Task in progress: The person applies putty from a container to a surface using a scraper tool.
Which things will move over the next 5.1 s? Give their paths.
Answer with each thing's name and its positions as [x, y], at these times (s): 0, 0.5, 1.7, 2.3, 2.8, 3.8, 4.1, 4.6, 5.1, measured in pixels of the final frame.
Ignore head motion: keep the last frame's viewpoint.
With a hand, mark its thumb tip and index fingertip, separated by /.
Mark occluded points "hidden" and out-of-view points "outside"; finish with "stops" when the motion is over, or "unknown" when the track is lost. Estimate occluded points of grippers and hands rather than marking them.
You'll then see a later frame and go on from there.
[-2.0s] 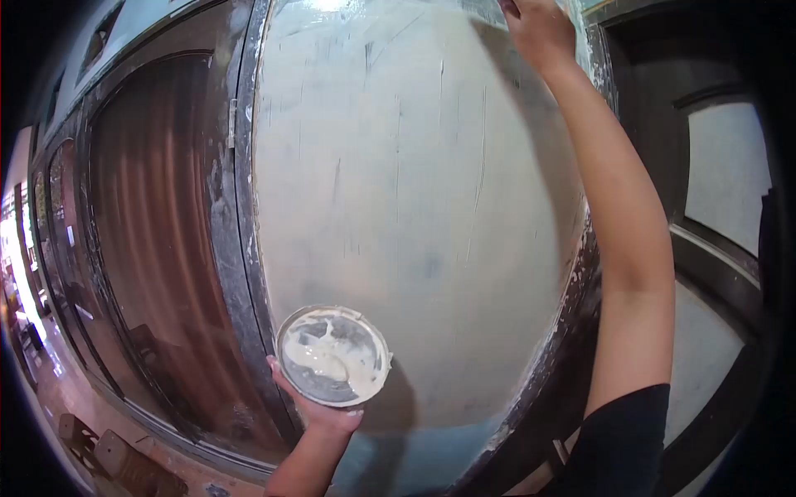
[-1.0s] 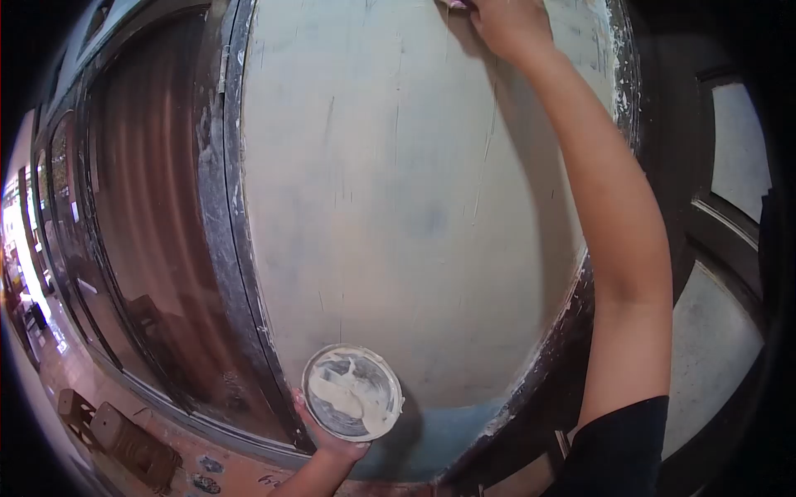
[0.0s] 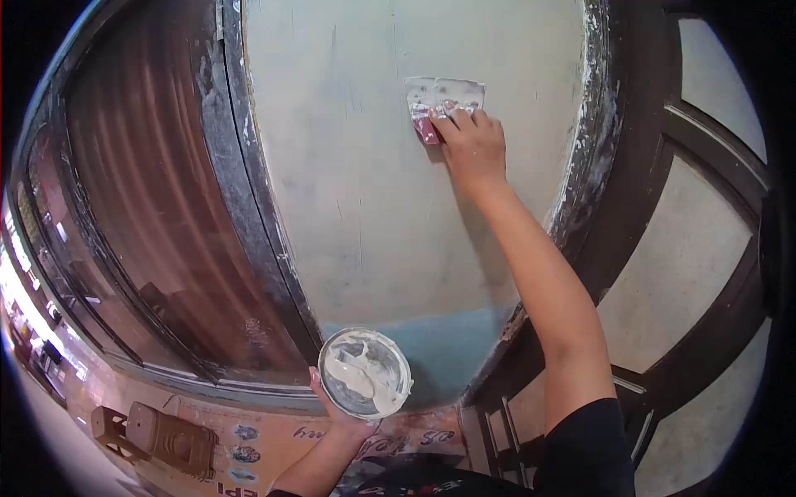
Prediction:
round putty container: [369, 375] [366, 379] [354, 406] [347, 411] [349, 395] [392, 346] [391, 343] [359, 338] [343, 342]
red putty scraper: [443, 104] [428, 226] [417, 307] [419, 355] [415, 332] [440, 290] [451, 251] [417, 60] hidden
right hand: [449, 141]/[437, 118] [434, 250]/[423, 236] [417, 325]/[410, 314] [421, 375]/[415, 364] [423, 341]/[425, 332] [452, 293]/[457, 282] [466, 255]/[471, 246] [450, 83]/[432, 63] outside

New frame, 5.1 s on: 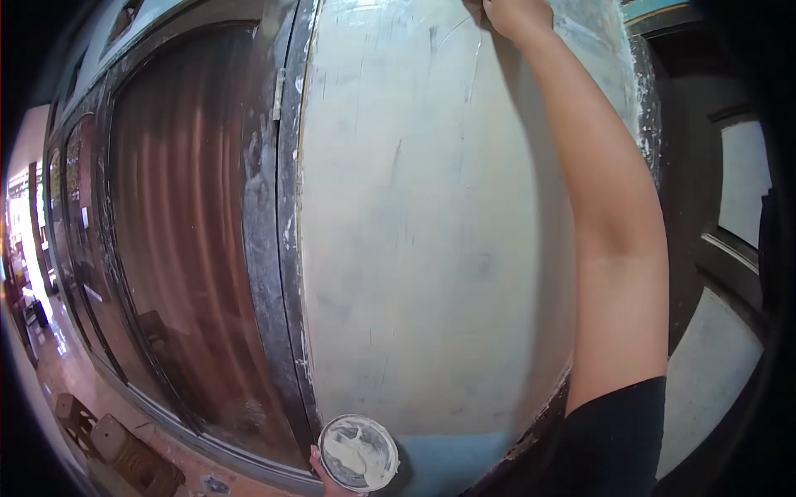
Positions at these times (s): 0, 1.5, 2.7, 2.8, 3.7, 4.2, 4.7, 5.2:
round putty container: [358, 454] [352, 472] [358, 469] [359, 467] [363, 466] [359, 462] [383, 462] [396, 495]
red putty scraper: hidden [415, 428] [428, 432] [427, 433] [468, 365] [488, 193] [478, 35] [471, 126]
left hand: [305, 449]/[344, 433] [307, 457]/[349, 449] [303, 461]/[347, 445] [303, 460]/[347, 442] [313, 454]/[355, 439] [307, 453]/[348, 434] [336, 458]/[373, 441] [350, 486]/[389, 472]
right hand: outside [413, 453]/[407, 435] [437, 437]/[439, 428] [435, 438]/[438, 429] [483, 381]/[492, 363] outside [490, 32]/[488, 33] [487, 151]/[476, 146]

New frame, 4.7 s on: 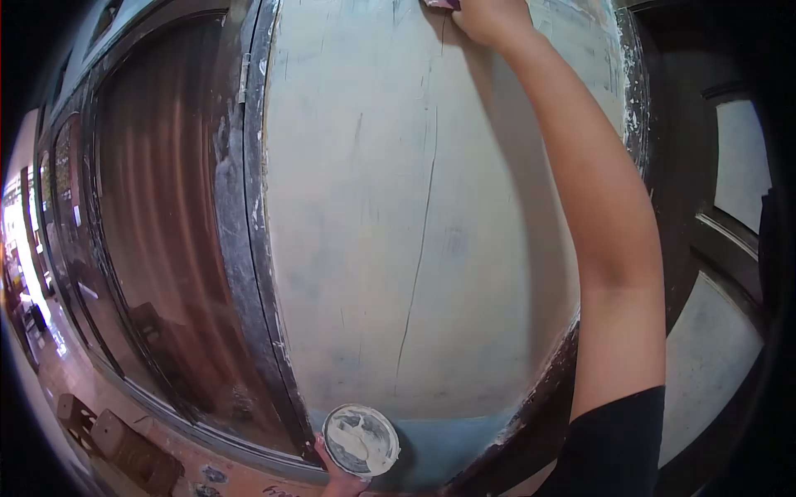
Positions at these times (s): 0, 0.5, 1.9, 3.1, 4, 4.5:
round putty container: [361, 441] [374, 475] outside [372, 482] [376, 490] [379, 494]
red putty scraper: [440, 2] [431, 92] [394, 408] [515, 215] [514, 48] [513, 139]
left hand: [313, 436]/[351, 420] [328, 465]/[368, 452] outside [327, 472]/[366, 460] unknown
right hand: outside [449, 117]/[438, 113] [396, 425]/[389, 414] [539, 243]/[543, 213] [535, 70]/[526, 54] [529, 179]/[517, 158]

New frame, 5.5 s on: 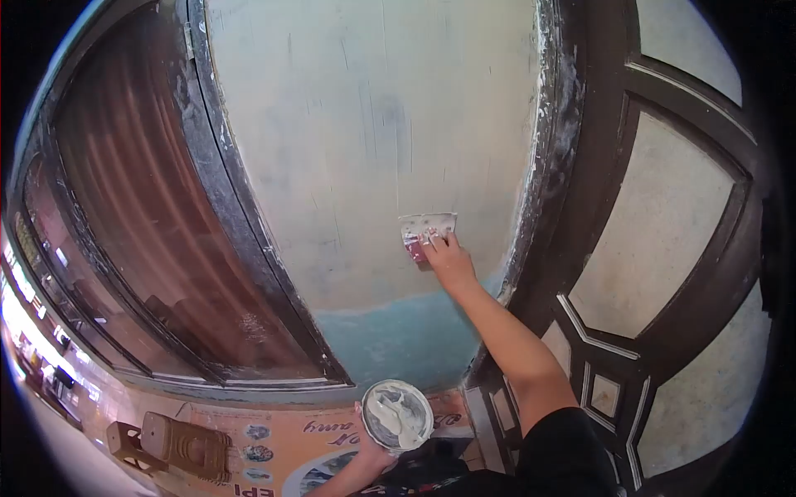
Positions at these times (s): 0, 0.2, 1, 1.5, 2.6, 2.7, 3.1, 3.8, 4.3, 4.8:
round putty container: [397, 415] [396, 419] [386, 412] [392, 370] [379, 354] [377, 352] [376, 356] [374, 363] [386, 360] [397, 359]
red putty scraper: [427, 235] [426, 265] [423, 338] [429, 299] [426, 279] [425, 295] [427, 283] [424, 321] stops
left hand: [355, 404]/[394, 393] [355, 408]/[395, 397] [345, 402]/[384, 390] [349, 363]/[386, 348] [338, 347]/[374, 335] [337, 344]/[372, 334] unknown
right hand: [437, 254]/[425, 237] [432, 284]/[422, 268] [431, 348]/[429, 334] [448, 294]/[447, 280] [431, 282]/[428, 294] [430, 299]/[427, 309] [430, 287]/[425, 299] [432, 330]/[427, 337] [432, 329]/[429, 337] [434, 322]/[434, 336]

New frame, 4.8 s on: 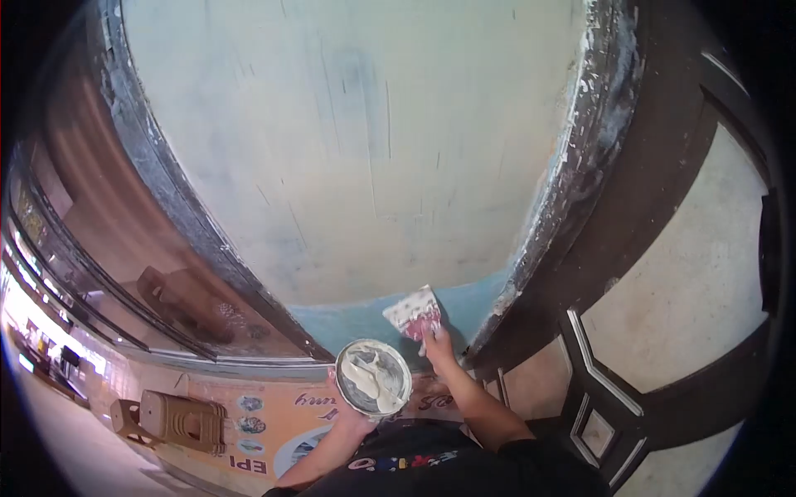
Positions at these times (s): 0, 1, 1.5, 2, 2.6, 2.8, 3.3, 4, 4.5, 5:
round putty container: [373, 376] [359, 379] [328, 371] [309, 364] [306, 363] [309, 367] [335, 370] [362, 362] [368, 354] [405, 350]
red putty scraper: [414, 313] [391, 325] [378, 306] [382, 322] [385, 322] [396, 316] [421, 305] [405, 267] [442, 267] [470, 264]
left hand: [326, 368]/[368, 352] [315, 378]/[350, 356] [288, 363]/[324, 349] [271, 350]/[311, 343] [268, 346]/[307, 341] [271, 349]/[312, 344] [295, 354]/[335, 345] [319, 348]/[360, 338] [324, 341]/[366, 331] [361, 336]/[401, 327]
right hand: [424, 323]/[423, 337] [410, 323]/[403, 294] [386, 316]/[385, 311] [387, 327]/[391, 326] [391, 327]/[393, 329] [403, 323]/[405, 322] [431, 314]/[428, 311] [413, 280]/[411, 284] [451, 281]/[448, 288] [480, 277]/[477, 284]

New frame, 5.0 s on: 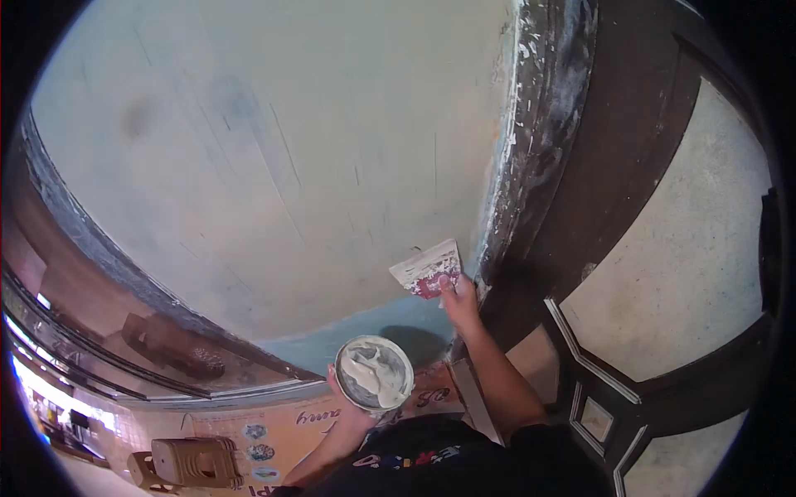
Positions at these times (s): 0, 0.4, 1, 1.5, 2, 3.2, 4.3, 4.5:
round putty container: [374, 373] [386, 374] [391, 380] [390, 384] [390, 388] [385, 389] [333, 406] hidden
red putty scraper: [429, 270] [435, 283] [432, 300] [429, 305] [433, 324] [408, 265] [334, 305] [354, 336]
left hand: [326, 367]/[367, 349] [342, 368]/[380, 350] [345, 376]/[381, 356] unknown
right hand: [441, 282]/[440, 289] [450, 291]/[447, 298] [446, 306]/[447, 311] [443, 313]/[442, 318] [443, 327]/[443, 327] [420, 277]/[422, 285] [347, 318]/[355, 320] [361, 338]/[365, 345]

